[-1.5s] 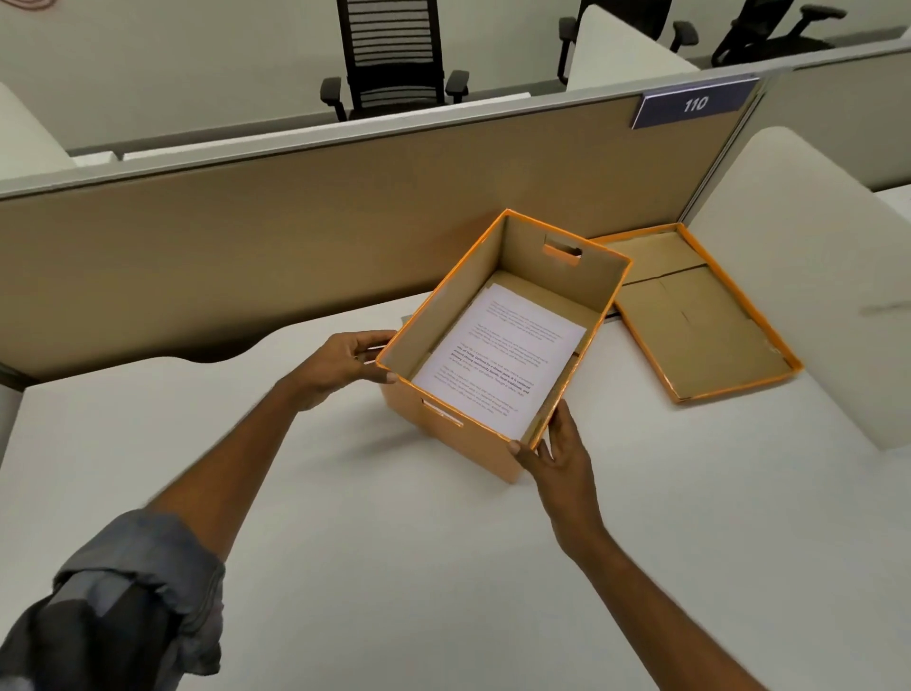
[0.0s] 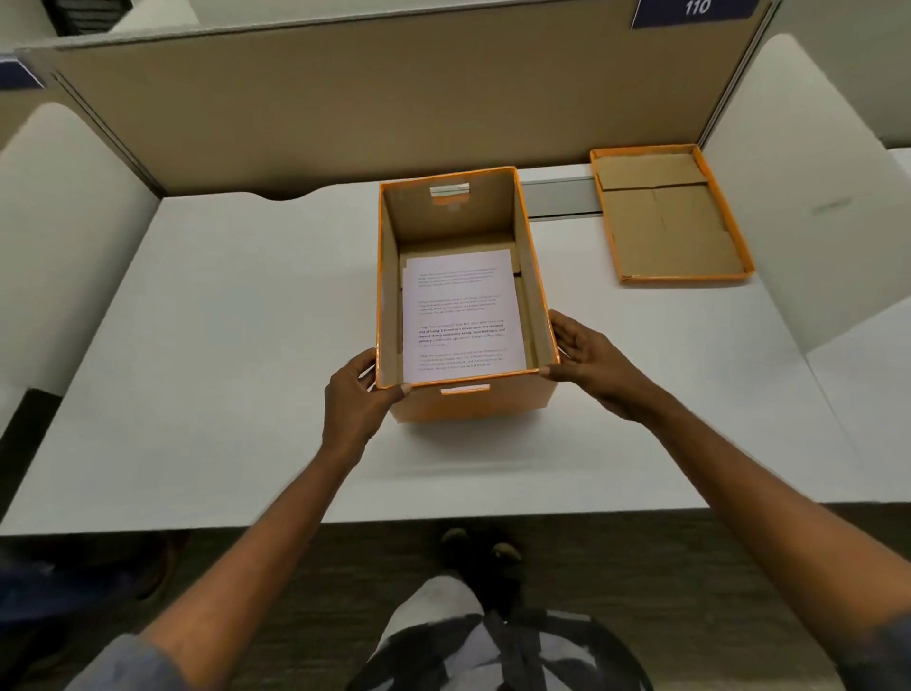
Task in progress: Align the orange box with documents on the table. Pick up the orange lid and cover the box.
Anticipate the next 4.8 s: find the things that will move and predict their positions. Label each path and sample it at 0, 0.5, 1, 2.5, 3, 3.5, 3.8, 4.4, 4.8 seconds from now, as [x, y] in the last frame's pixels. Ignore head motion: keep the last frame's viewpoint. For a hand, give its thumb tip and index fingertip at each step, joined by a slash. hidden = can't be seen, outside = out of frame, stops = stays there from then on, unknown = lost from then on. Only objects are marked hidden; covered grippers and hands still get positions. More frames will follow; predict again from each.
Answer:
orange cardboard box with documents: [464, 299] [462, 308] [442, 317] stops
orange box lid: [668, 214] [668, 214] [668, 214] [668, 214] [665, 209] [663, 215] [665, 216] [690, 169] [685, 146]
left hand: [414, 390]/[391, 350] [414, 389]/[378, 353] [497, 351]/[445, 292] [709, 271]/[650, 229] [679, 266]/[634, 234] [667, 272]/[646, 219] [675, 282]/[644, 225] [674, 281]/[636, 218] [608, 324]/[567, 245]
right hand: [546, 383]/[538, 324] [533, 379]/[539, 321] [582, 319]/[630, 273] [736, 257]/[764, 237] [715, 258]/[742, 236] [718, 277]/[748, 241] [728, 283]/[758, 239] [787, 267]/[827, 203] [841, 280]/[828, 246]

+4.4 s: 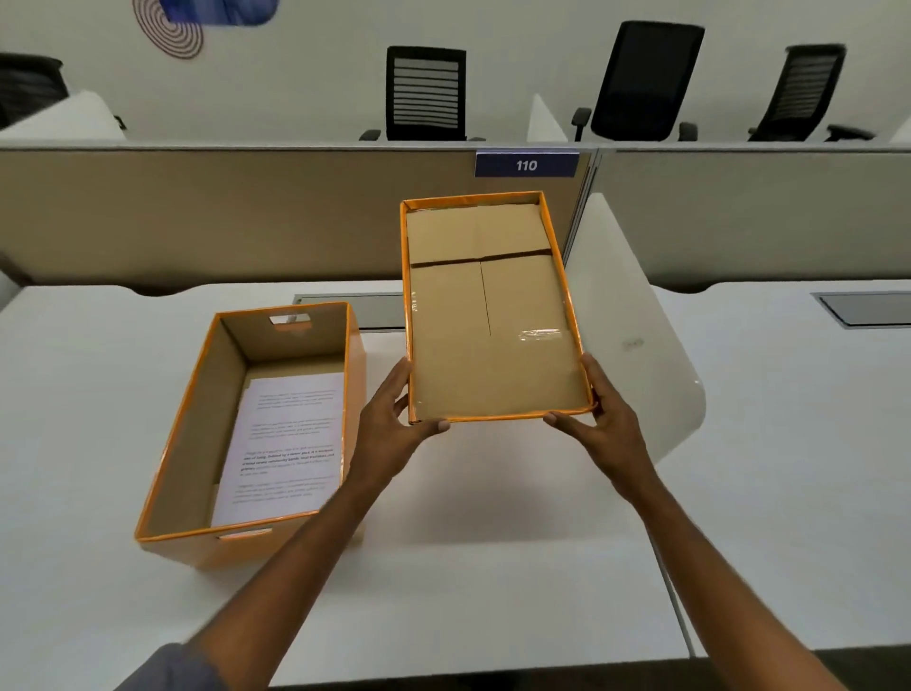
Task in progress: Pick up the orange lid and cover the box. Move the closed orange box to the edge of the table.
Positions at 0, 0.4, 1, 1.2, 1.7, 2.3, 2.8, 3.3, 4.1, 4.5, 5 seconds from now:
orange box lid: [490, 308] [442, 299] [332, 289] [316, 293] [340, 298] [275, 301] [258, 398] [262, 408] [273, 417] [306, 438] [306, 437]
left hand: [445, 424]/[413, 359] [329, 485]/[298, 397] [250, 480]/[280, 439] [249, 458]/[260, 410] [221, 482]/[72, 427] [111, 490]/[69, 447] [117, 536]/[130, 511] [127, 522]/[125, 499] [129, 486]/[167, 462] [218, 336]/[205, 303] [232, 344]/[210, 305]
right hand: [547, 416]/[583, 355] [525, 456]/[534, 414] [377, 469]/[384, 417] [366, 428]/[354, 399] [277, 467]/[293, 436] [296, 472]/[360, 399] [291, 501]/[330, 437] [282, 498]/[326, 444] [293, 445]/[336, 429] [297, 322]/[331, 294] [302, 328]/[335, 295]

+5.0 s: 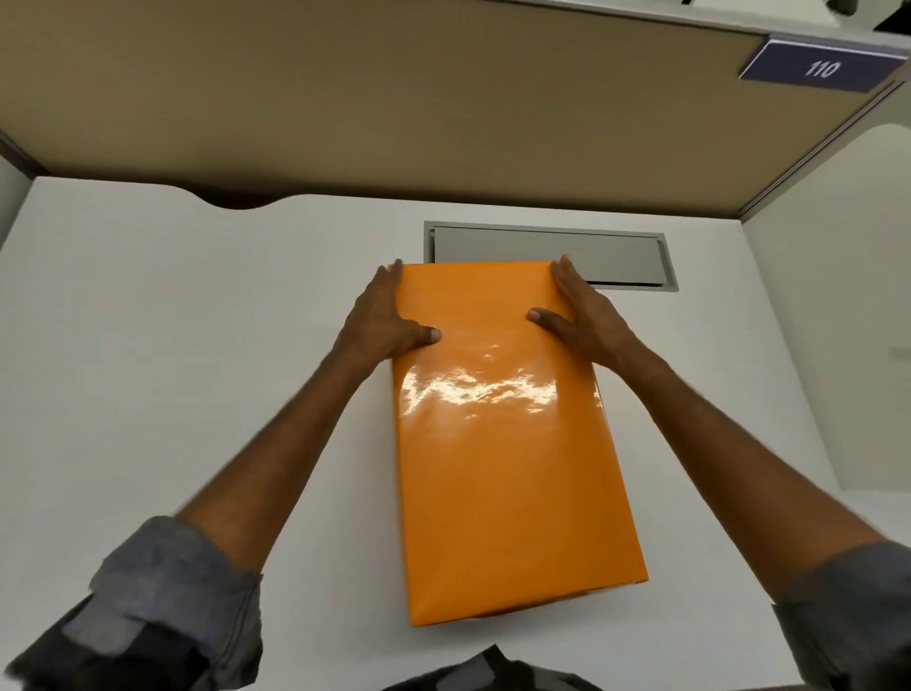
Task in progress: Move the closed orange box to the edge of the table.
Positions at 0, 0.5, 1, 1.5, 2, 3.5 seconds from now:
orange cardboard box with documents: [517, 592] [517, 592] [517, 592] [510, 598] [455, 666] outside
orange box lid: [501, 432] [503, 442] [501, 451] [512, 450] [442, 501] outside
left hand: [444, 332]/[391, 263] [457, 608]/[395, 504] [446, 593]/[395, 502] [447, 582]/[406, 509] [342, 669]/[287, 579] outside
right hand: [533, 312]/[562, 262] [586, 630]/[596, 539] [609, 562]/[637, 496] [610, 538]/[608, 507] [564, 595]/[564, 529] outside/[23, 325]

